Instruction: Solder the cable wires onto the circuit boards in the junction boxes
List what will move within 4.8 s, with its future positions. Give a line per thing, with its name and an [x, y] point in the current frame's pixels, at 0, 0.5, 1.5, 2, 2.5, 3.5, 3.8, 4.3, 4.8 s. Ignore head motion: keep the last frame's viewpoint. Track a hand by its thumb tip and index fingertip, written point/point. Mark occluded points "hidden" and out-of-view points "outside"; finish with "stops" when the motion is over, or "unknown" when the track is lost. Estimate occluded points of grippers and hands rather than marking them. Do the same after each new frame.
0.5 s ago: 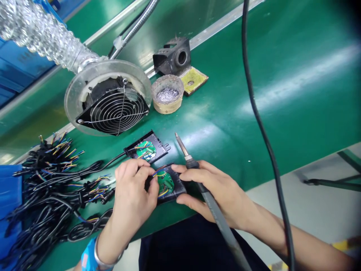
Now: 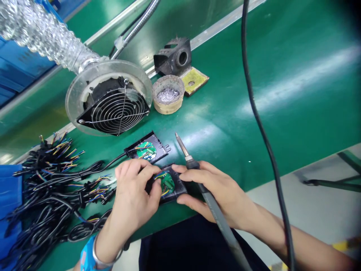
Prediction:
soldering iron: [210, 200] [219, 198] [263, 227] [242, 219] [242, 220] [202, 203] [199, 202] [270, 235] [218, 216]
left hand: [156, 177]/[160, 173] [166, 178]/[171, 176] [162, 173]/[167, 177] [163, 173]/[166, 176] [163, 171]/[166, 175] [163, 172]/[166, 175] [165, 175]/[169, 178] [166, 175]/[171, 179] [167, 177]/[171, 181]
right hand: [181, 195]/[179, 178] [187, 186]/[184, 176] [233, 213]/[212, 193] [217, 204]/[198, 193] [214, 203]/[197, 192] [180, 180]/[172, 178] [182, 182]/[169, 177] [224, 205]/[212, 190] [192, 197]/[185, 186]

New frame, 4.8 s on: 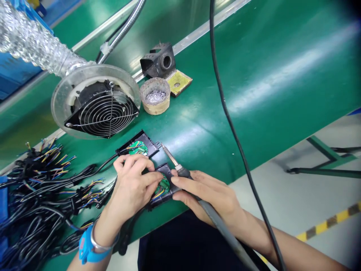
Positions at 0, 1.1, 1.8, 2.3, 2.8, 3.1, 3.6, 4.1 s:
soldering iron: [206, 206] [231, 225] [239, 240] [250, 222] [241, 56] [188, 68] stops
left hand: [158, 175]/[163, 179] [159, 177]/[162, 181] [160, 176]/[161, 182] [159, 178]/[161, 183] [145, 190]/[152, 176] [142, 229]/[122, 192] [135, 228]/[128, 200] [137, 227]/[127, 198]
right hand: [182, 192]/[174, 182] [204, 206]/[188, 199] [206, 216]/[192, 208] [219, 205]/[201, 198] [196, 62]/[193, 56] [158, 72]/[163, 63] unknown

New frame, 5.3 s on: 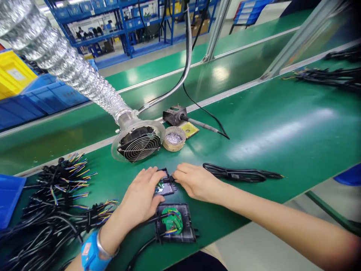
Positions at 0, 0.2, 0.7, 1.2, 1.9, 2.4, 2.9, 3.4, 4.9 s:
black junction box with cables: [175, 224] [175, 224] [175, 224] [179, 214] [180, 240] [181, 219] [182, 217] [175, 216] [168, 220]
left hand: [159, 195]/[165, 174] [159, 195]/[167, 179] [166, 201]/[173, 180] outside [182, 265]/[170, 221] [184, 238]/[175, 203] [186, 232]/[188, 214] [185, 232]/[190, 214] [149, 227]/[154, 216]
right hand: [179, 176]/[177, 181] [178, 177]/[175, 183] [174, 178]/[170, 176] [110, 254]/[113, 257] [265, 217]/[251, 210] [228, 202]/[223, 201] [207, 213]/[195, 211] [203, 209]/[194, 210] [161, 220]/[165, 227]

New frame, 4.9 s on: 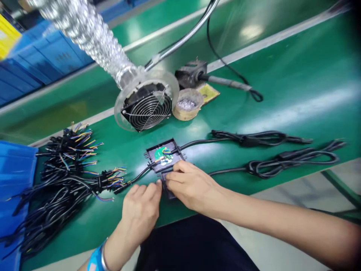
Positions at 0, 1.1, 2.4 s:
black junction box with cables: [175, 185] [183, 187] [183, 187]
left hand: [156, 191]/[161, 182] [142, 174]/[143, 166] [168, 175]/[163, 156]
right hand: [168, 185]/[172, 191] [155, 168]/[151, 167] [173, 158]/[163, 154]

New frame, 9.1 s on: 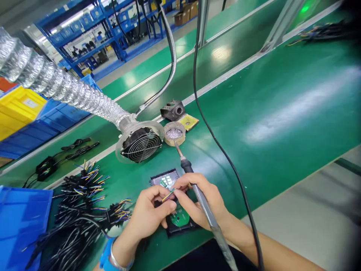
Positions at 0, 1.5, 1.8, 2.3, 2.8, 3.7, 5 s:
soldering iron: [200, 197] [203, 193] [203, 196] [195, 185] [193, 184] [206, 174] [211, 183]
black junction box with green circuit board: [165, 181] [165, 181] [165, 181] [168, 184] [173, 185] stops
black cable with coloured wires: [158, 202] [163, 211] [162, 207] [144, 196] [157, 198] [157, 225] [157, 230]
left hand: [175, 200]/[171, 201] [170, 195]/[172, 200] [170, 190]/[168, 193] [155, 186]/[157, 186] [160, 183]/[163, 182] stops
right hand: [179, 190]/[179, 186] [176, 188]/[177, 178] [177, 192]/[180, 179] [180, 184]/[178, 177] [186, 176]/[175, 166] [193, 176]/[181, 172] [198, 183]/[184, 176]

